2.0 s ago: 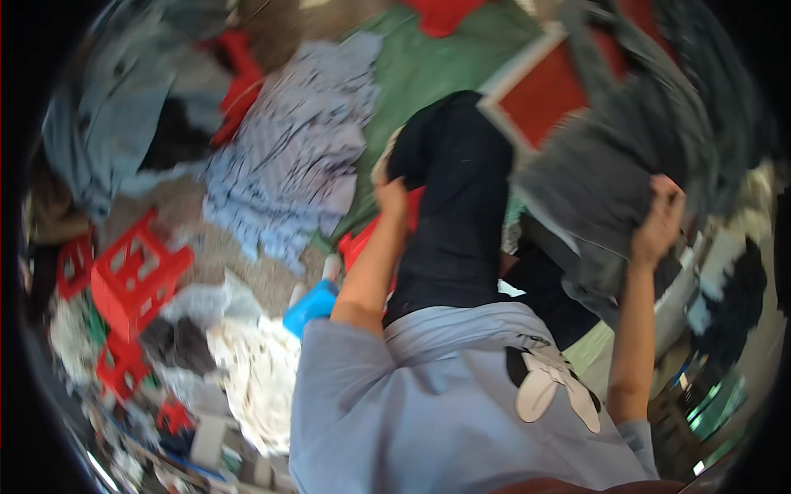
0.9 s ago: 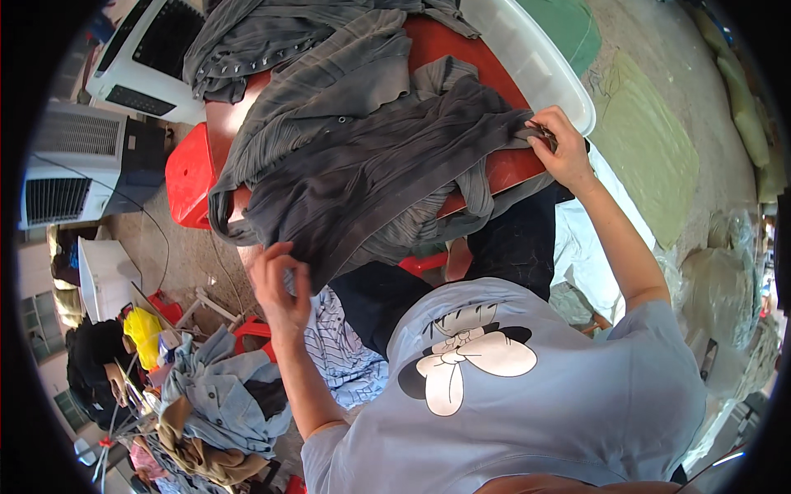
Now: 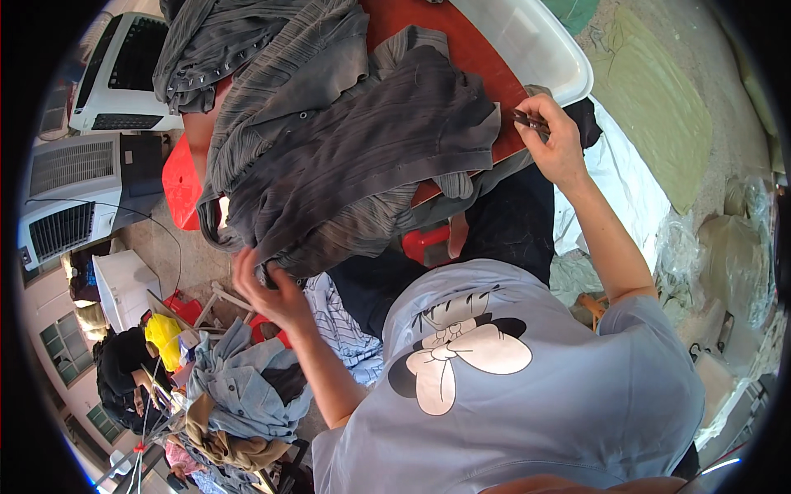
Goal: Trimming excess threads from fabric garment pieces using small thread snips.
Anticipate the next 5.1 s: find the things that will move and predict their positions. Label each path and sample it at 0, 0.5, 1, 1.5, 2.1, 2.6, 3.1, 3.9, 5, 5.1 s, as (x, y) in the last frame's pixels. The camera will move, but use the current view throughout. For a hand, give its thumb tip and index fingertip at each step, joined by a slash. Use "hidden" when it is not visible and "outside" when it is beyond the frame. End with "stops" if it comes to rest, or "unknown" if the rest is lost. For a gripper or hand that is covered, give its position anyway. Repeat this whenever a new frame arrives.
gray ribbed garment with hook fasteners: (365, 154) (352, 162) (367, 157) (369, 159) (371, 164) (368, 168) (360, 173) (361, 172) (349, 180) (349, 181)
small black thread snips: (529, 121) (523, 128) (530, 106) (536, 125) (514, 149) (551, 128) (456, 166) (493, 147) (498, 157) (499, 156)
left hand: (273, 268)/(260, 249) (368, 224)/(371, 207) (462, 194)/(474, 176) (481, 166)/(484, 160) (493, 173)/(488, 153) (422, 175)/(431, 169) (428, 175)/(434, 170) (425, 178)/(441, 175) (349, 221)/(353, 219) (350, 222)/(354, 219)
right hand: (520, 121)/(522, 109) (502, 128)/(509, 116) (510, 124)/(509, 115) (518, 128)/(519, 115) (510, 162)/(507, 143) (529, 130)/(527, 120) (459, 174)/(464, 155) (473, 146)/(475, 139) (494, 157)/(483, 149) (495, 158)/(484, 149)

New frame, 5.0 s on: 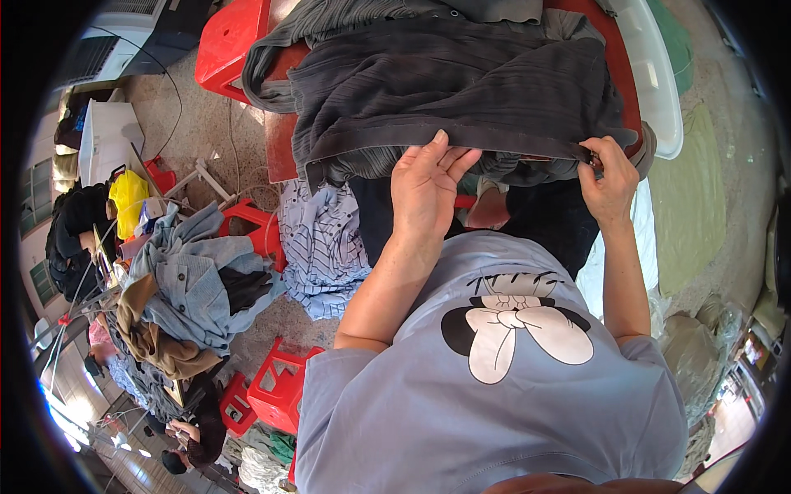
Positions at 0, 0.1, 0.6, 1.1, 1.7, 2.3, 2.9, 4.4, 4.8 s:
gray ribbed garment with hook fasteners: (457, 99) (457, 99) (455, 102) (448, 99) (447, 101) (424, 104) (423, 97) (449, 92) (451, 74)
small black thread snips: (595, 161) (595, 160) (593, 167) (613, 159) (611, 157) (490, 162) (451, 150) (621, 137) (668, 79)
left hand: (440, 136)/(449, 136) (441, 138)/(450, 136) (419, 135)/(432, 132) (379, 149)/(385, 130) (362, 164)/(374, 145) (368, 174)/(369, 155) (389, 170)/(391, 154) (223, 52)/(249, 37) (258, 37)/(257, 32)
right hand: (588, 159)/(588, 146) (588, 160)/(588, 147) (590, 165)/(589, 151) (607, 155)/(607, 146) (608, 154)/(607, 142) (478, 173)/(479, 151) (424, 158)/(419, 148) (607, 126)/(612, 124) (656, 70)/(646, 65)

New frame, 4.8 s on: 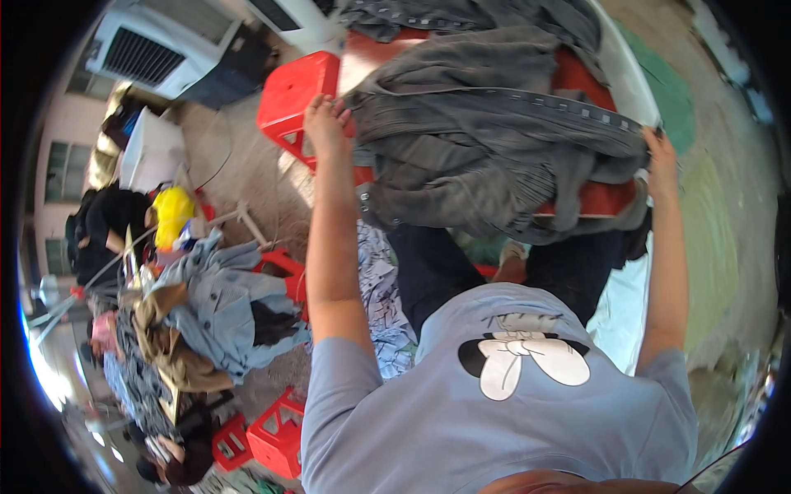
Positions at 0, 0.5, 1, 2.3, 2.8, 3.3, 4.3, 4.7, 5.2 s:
gray ribbed garment with hook fasteners: (482, 148) (495, 149) (492, 159) hidden outside outside (542, 34) (469, 145) (478, 147)
small black thread snips: (658, 133) (648, 113) (605, 152) hidden hidden (615, 20) hidden hidden (587, 188)
left hand: (329, 97)/(327, 92) (403, 100)/(391, 67) (427, 155)/(438, 135) unknown
right hand: (646, 128)/(639, 125) (636, 122)/(626, 103) (584, 156)/(578, 140) (386, 214)/(349, 220) (659, 111)/(650, 89) (627, 31)/(624, 35) unknown

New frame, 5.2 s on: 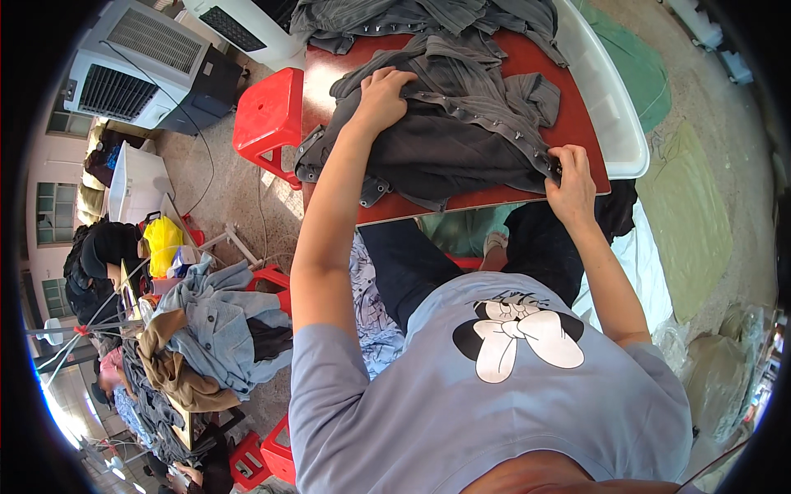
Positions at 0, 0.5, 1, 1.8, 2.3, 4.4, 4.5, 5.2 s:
gray ribbed garment with hook fasteners: (439, 146) (458, 87) (464, 140) (432, 143) (418, 150) (436, 150) stops
small black thread snips: (556, 170) (689, 64) (621, 167) (428, 195) (411, 205) (440, 190) (440, 190) (431, 197)
left hand: (399, 94)/(411, 74) (304, 56)/(314, 34) (372, 221)/(368, 215) (394, 219)/(391, 219) (391, 208)/(391, 209) (423, 206)/(419, 200) (422, 205)/(418, 200) (417, 203)/(418, 201)
right hand: (554, 177)/(556, 154) (679, 63)/(681, 45) (604, 163)/(605, 153) (425, 207)/(427, 189) (419, 209)/(419, 196) (446, 194)/(448, 183) (446, 194)/(448, 184) (440, 197)/(444, 187)

